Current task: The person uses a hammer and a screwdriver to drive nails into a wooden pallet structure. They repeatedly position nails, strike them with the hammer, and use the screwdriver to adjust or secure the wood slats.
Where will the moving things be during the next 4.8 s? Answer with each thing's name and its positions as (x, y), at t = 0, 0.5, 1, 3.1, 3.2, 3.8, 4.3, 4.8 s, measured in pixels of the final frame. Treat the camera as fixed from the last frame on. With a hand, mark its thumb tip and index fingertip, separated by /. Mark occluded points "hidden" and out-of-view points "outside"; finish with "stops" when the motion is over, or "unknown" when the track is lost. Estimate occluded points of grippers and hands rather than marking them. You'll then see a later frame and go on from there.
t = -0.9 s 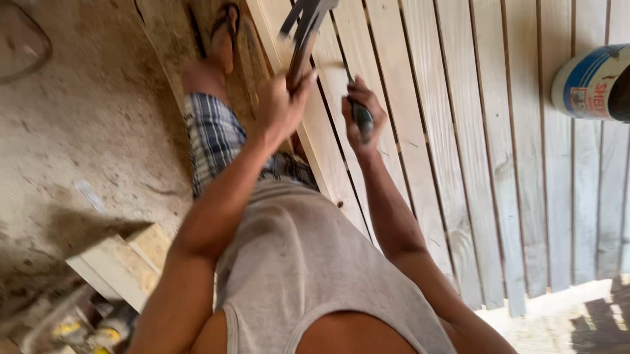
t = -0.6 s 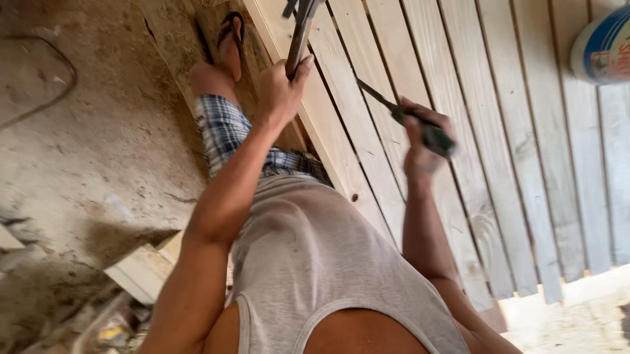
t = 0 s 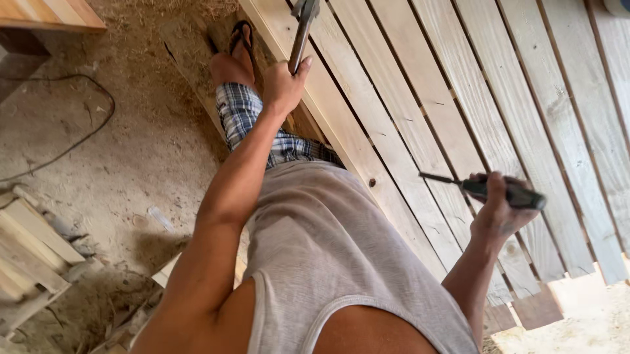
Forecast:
claw hammer with wooden handle: (300, 34) (316, 85) (316, 132) (371, 108) (386, 111) (405, 138) (441, 97) (400, 109)
green-handled screwdriver (chisel): (482, 188) (441, 212) (419, 216) (395, 220) stops
left hand: (310, 69)/(301, 90) (320, 107)/(306, 122) (314, 155)/(295, 166) (371, 134)/(345, 142) (381, 137)/(355, 142) (448, 143)/(422, 131) (430, 126)/(407, 121) (389, 129)/(369, 131)
right hand: (493, 175)/(500, 178) (431, 207)/(442, 218) (405, 200)/(420, 199) (528, 265)/(515, 259) (531, 268)/(517, 259) (520, 264)/(511, 259) (521, 268)/(513, 269) (505, 282)/(511, 286)

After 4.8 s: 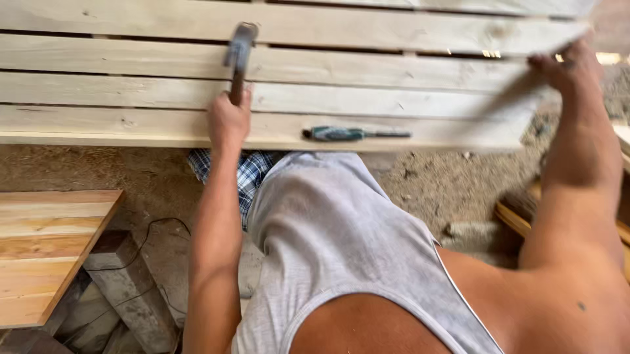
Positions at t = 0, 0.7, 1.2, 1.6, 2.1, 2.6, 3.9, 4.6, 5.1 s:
claw hammer with wooden handle: (239, 64) (385, 116) (425, 121) (456, 183) (424, 68) (430, 70) (347, 183) (334, 205) (329, 200)
green-handled screwdriver (chisel): (356, 134) (356, 134) (356, 134) (356, 134) (356, 134) (356, 134) (356, 134) (375, 101) outside
left hand: (250, 90)/(246, 107) (404, 135)/(391, 148) (459, 140)/(435, 145) (484, 157)/(461, 153) (437, 89)/(422, 104) (451, 100)/(424, 93) (359, 192)/(357, 198) (347, 207)/(353, 213) (344, 200)/(355, 215)
right hand: (542, 52)/(557, 46) (523, 54)/(555, 31) (513, 60)/(574, 33) (517, 56)/(580, 27) (519, 57)/(581, 29) (534, 53)/(593, 17) (431, 123)/(427, 110) (364, 106)/(371, 92) outside

